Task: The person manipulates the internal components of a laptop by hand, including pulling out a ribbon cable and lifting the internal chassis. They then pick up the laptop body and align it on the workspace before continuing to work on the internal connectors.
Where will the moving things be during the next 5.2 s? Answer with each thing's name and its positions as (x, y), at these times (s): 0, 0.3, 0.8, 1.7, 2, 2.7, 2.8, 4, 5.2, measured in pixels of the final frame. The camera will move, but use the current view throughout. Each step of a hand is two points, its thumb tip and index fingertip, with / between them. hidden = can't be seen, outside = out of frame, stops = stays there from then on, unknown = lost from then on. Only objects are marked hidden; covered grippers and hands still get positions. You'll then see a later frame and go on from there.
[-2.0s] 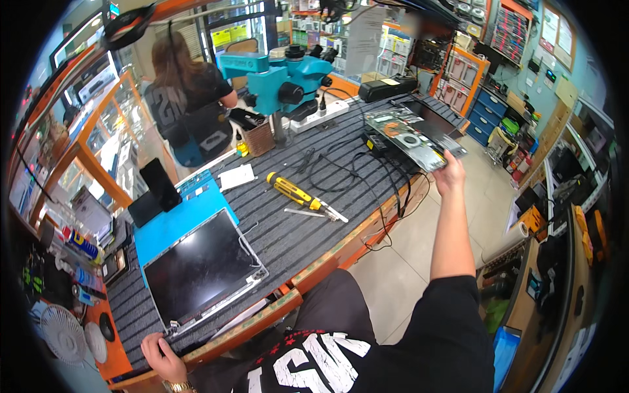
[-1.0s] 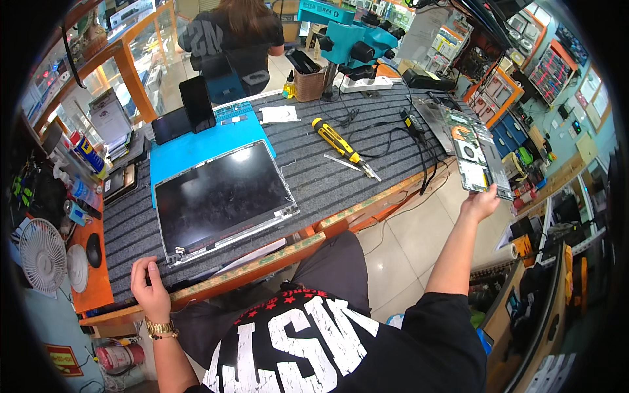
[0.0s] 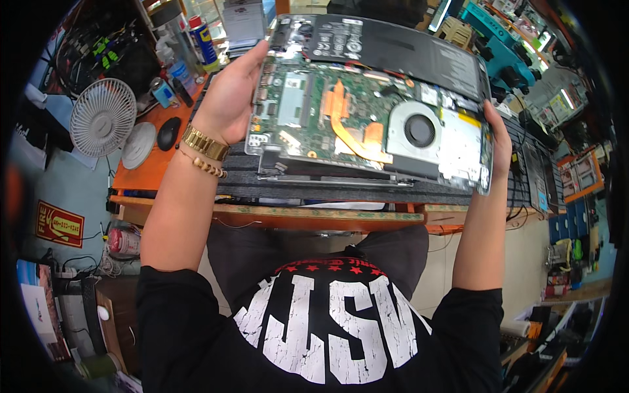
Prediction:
open laptop base with exposed motherboard and battery: (371, 100) (305, 83) (304, 93) (342, 104) (334, 102) (347, 110) (347, 111) (342, 112) (337, 115)
left hand: (264, 46)/(297, 52) (191, 81)/(217, 72) (210, 89)/(228, 84) (250, 85)/(271, 83) (242, 86)/(263, 84) (250, 85)/(270, 81) (251, 86)/(271, 82) (260, 88)/(277, 92) (262, 91)/(281, 93)
right hand: (489, 106)/(465, 92) (430, 58)/(411, 64) (421, 155)/(430, 131) (431, 164)/(447, 139) (415, 161)/(449, 135) (437, 150)/(444, 138) (438, 150)/(443, 138) (404, 171)/(405, 153) (293, 195)/(287, 176)

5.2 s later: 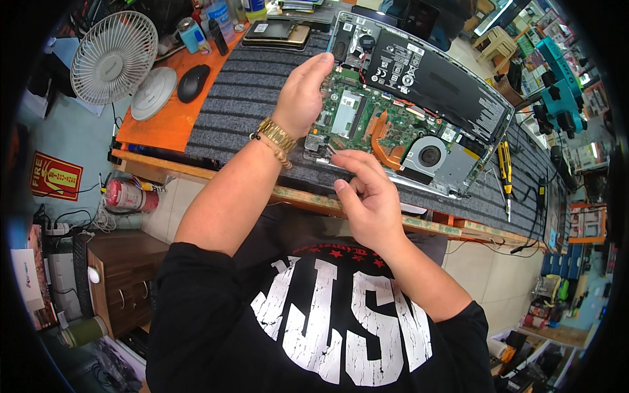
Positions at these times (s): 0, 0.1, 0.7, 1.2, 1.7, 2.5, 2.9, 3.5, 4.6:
open laptop base with exposed motherboard and battery: (410, 108) (410, 109) (404, 113) (401, 115) (395, 116) (388, 124) (392, 129) (388, 129) (400, 167)
left hand: (327, 55)/(348, 64) (327, 55)/(346, 64) (320, 60)/(340, 64) (313, 63)/(333, 65) (311, 64)/(331, 66) (310, 70)/(311, 70) (315, 73)/(312, 72) (316, 84)/(316, 78) (326, 173)/(325, 156)
right hand: (341, 186)/(338, 162) (341, 187)/(338, 163) (345, 187)/(342, 165) (497, 182)/(499, 170) (476, 183)/(486, 165) (472, 175)/(478, 161) (472, 176)/(476, 159) (471, 175)/(476, 160) (494, 192)/(502, 174)

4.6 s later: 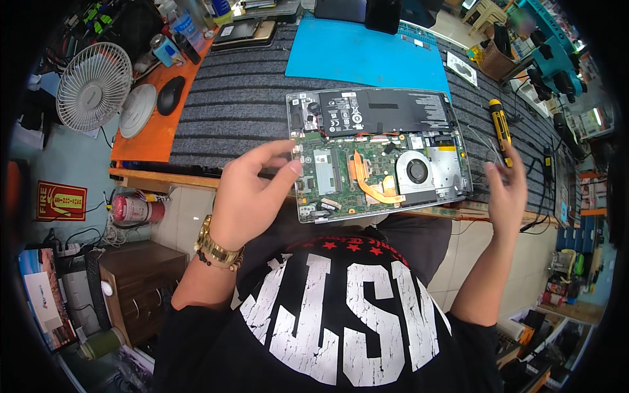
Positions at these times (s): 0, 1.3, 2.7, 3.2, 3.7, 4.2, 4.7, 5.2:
left hand: (295, 165)/(295, 148) (316, 211)/(321, 203) (302, 213)/(319, 207) (302, 218)/(318, 203) (301, 217)/(318, 206) stops
right hand: (492, 167)/(500, 146) (348, 231)/(347, 219) (348, 236)/(344, 218) (348, 238)/(345, 216) (347, 239)/(348, 219) (347, 243)/(346, 219) stops

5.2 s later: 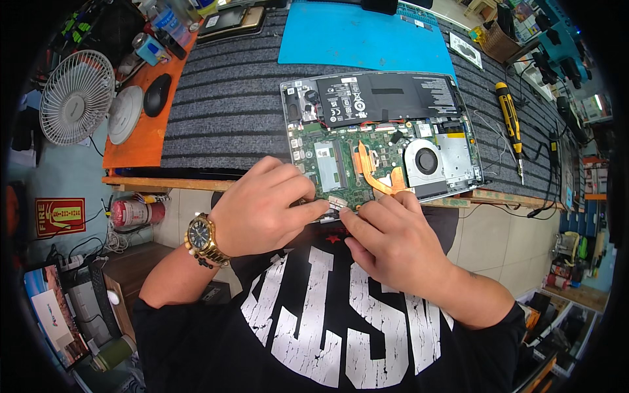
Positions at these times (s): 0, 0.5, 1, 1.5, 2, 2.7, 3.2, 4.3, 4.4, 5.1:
right hand: (359, 244)/(349, 218) (361, 244)/(349, 216) (364, 242)/(343, 218) (362, 223)/(358, 213) (360, 208)/(367, 209) stops

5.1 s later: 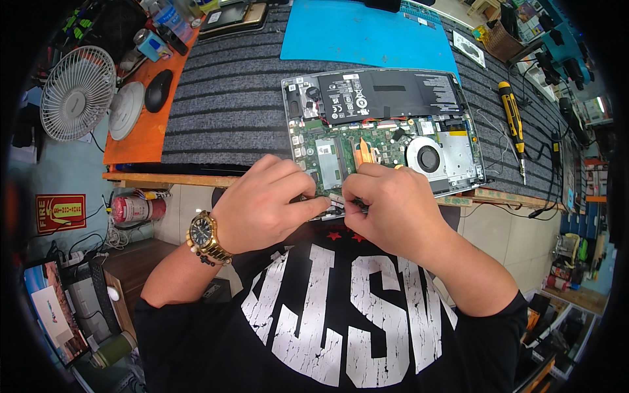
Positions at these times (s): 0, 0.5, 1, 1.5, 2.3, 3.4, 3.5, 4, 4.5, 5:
left hand: (306, 214)/(321, 206) (317, 205)/(317, 197) (321, 206)/(321, 200) (322, 203)/(316, 198) (315, 203)/(324, 195) (317, 204)/(322, 196) (317, 204)/(322, 196) (319, 204)/(324, 196) (317, 205)/(325, 197) (289, 159)/(274, 118)
right hand: (359, 204)/(366, 205) (360, 204)/(366, 206) (358, 205)/(364, 207) (359, 205)/(364, 207) (357, 205)/(363, 207) (355, 208)/(362, 207) (356, 208)/(362, 206) (356, 207)/(361, 205) (355, 210)/(360, 203) (510, 146)/(516, 137)

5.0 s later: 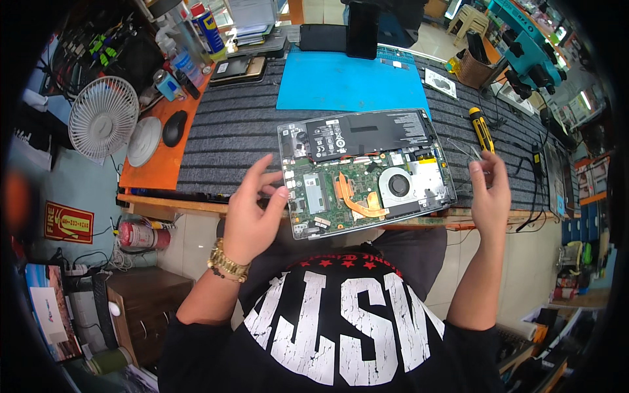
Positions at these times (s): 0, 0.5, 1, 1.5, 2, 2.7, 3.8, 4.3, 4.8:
open laptop base with exposed motherboard and battery: (365, 170) (363, 165) (364, 156) stops
left hand: (282, 190)/(271, 158) (283, 171)/(272, 152) (296, 147)/(296, 132) (301, 150)/(314, 142) (300, 151)/(312, 144) (303, 147)/(310, 143) (307, 146)/(306, 142) stops
right hand: (474, 165)/(482, 156) (448, 182)/(461, 165) (460, 174)/(466, 161) (467, 175)/(469, 163) (466, 176)/(469, 163) unknown

